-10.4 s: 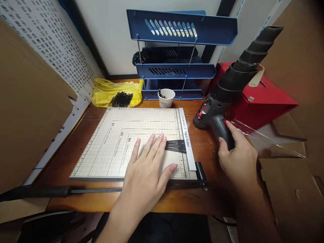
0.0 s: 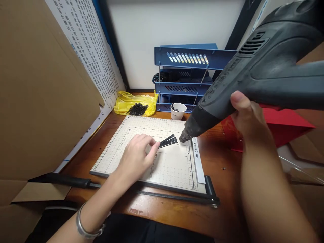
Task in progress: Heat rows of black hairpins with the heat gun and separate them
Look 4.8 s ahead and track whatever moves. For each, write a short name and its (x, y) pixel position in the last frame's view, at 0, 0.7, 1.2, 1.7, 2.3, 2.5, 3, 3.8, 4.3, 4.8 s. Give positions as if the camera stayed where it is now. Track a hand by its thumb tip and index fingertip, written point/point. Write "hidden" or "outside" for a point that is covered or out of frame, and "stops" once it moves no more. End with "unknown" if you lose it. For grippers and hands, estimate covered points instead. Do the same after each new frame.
black and gray heat gun: hidden (219, 103) (230, 115) (235, 120) stops
bunch of black hairpins: (167, 142) (166, 143) (166, 143) (167, 145) (174, 151) (173, 150) (166, 148) (164, 149) (166, 148) (164, 146)
left hand: (159, 144)/(155, 151) (290, 124)/(263, 102) (191, 157)/(190, 161) (164, 148)/(163, 148) (173, 156)/(169, 158) (173, 156)/(168, 157) (161, 151)/(160, 154) (164, 154)/(161, 152) (162, 151)/(161, 152) (160, 149)/(159, 152)

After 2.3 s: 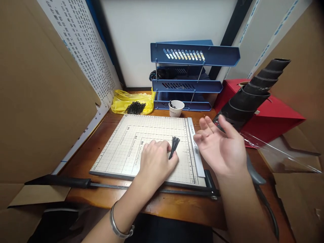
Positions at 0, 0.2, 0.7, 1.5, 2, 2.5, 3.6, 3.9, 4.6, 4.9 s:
bunch of black hairpins: (174, 147) (173, 147) (166, 145) (164, 146) (165, 145) (163, 143) (164, 138) (171, 149) (173, 160) (173, 159)
left hand: (173, 153)/(169, 154) (173, 152)/(168, 153) (160, 147)/(160, 151) (164, 150)/(161, 149) (162, 148)/(161, 149) (160, 146)/(159, 149) (169, 143)/(171, 154) (164, 160)/(165, 164) (171, 164)/(167, 166) (169, 174)/(167, 169)
right hand: (220, 113)/(206, 119) (180, 130)/(182, 129) (174, 141)/(170, 139) (171, 146)/(171, 148) (175, 143)/(172, 146) (173, 144)/(173, 144) (172, 138)/(187, 146) unknown

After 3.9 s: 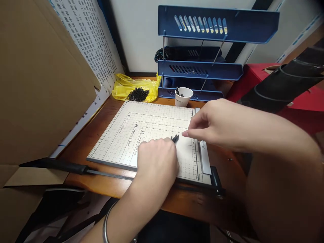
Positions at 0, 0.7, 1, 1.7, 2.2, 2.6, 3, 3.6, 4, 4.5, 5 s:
bunch of black hairpins: (175, 140) (175, 153) (176, 152) (176, 151) (178, 149) (179, 150) (178, 151) (178, 153) stops
single black hairpin: hidden hidden hidden hidden hidden hidden hidden hidden hidden (169, 146) (164, 151)
left hand: (165, 152)/(166, 156) (173, 157)/(169, 159) (170, 167)/(168, 162) (169, 151)/(168, 155) (172, 149)/(168, 156) (170, 147)/(169, 153) (169, 146)/(168, 152) (170, 144)/(168, 152) (170, 143)/(168, 153) (170, 144)/(172, 146) (171, 144)/(180, 146)

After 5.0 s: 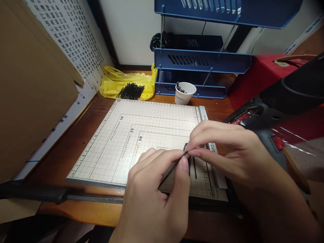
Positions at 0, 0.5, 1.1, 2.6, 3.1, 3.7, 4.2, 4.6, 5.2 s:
single black hairpin: (173, 169) (170, 169) (174, 164) (164, 148) stops
single black hairpin: hidden hidden hidden hidden (185, 153) (187, 154) (186, 157) (173, 158) (176, 163)
left hand: (182, 160)/(195, 162) (182, 160)/(195, 161) (178, 160)/(193, 158) (177, 161)/(179, 164) (182, 158)/(190, 157) (184, 157)/(197, 166) (188, 162)/(194, 164) (175, 153)/(178, 157) (176, 152)/(181, 154)
right hand: (190, 154)/(189, 156) (188, 156)/(187, 157) (188, 152)/(187, 154) (188, 147)/(186, 150) (189, 146)/(188, 147) (189, 149)/(186, 155) (187, 148)/(185, 154) (195, 142)/(192, 142) (190, 145)/(186, 146)

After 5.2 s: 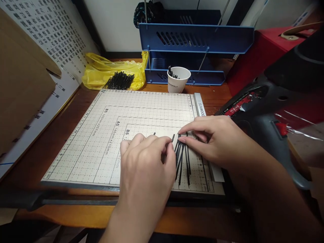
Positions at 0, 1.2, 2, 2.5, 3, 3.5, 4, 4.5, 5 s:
bunch of black hairpins: (182, 159) (182, 162) (180, 173) (180, 173) (182, 160) stops
single black hairpin: hidden hidden (175, 167) (135, 145) (149, 136) stops
single black hairpin: hidden hidden hidden hidden hidden hidden hidden (185, 157) (186, 181)
left hand: (167, 145)/(173, 147) (167, 148)/(172, 147) (172, 147)/(197, 168) (139, 143)/(141, 148) (167, 154)/(169, 157) (169, 155)/(171, 161) (169, 155)/(170, 159) (182, 152)/(198, 169) (180, 151)/(210, 169)
right hand: (183, 137)/(179, 138) (179, 138)/(178, 141) (177, 145)/(175, 147) (189, 130)/(187, 132) (184, 137)/(182, 139) (180, 136)/(180, 139) (180, 138)/(180, 139) (178, 141)/(182, 143) (177, 139)/(180, 144)

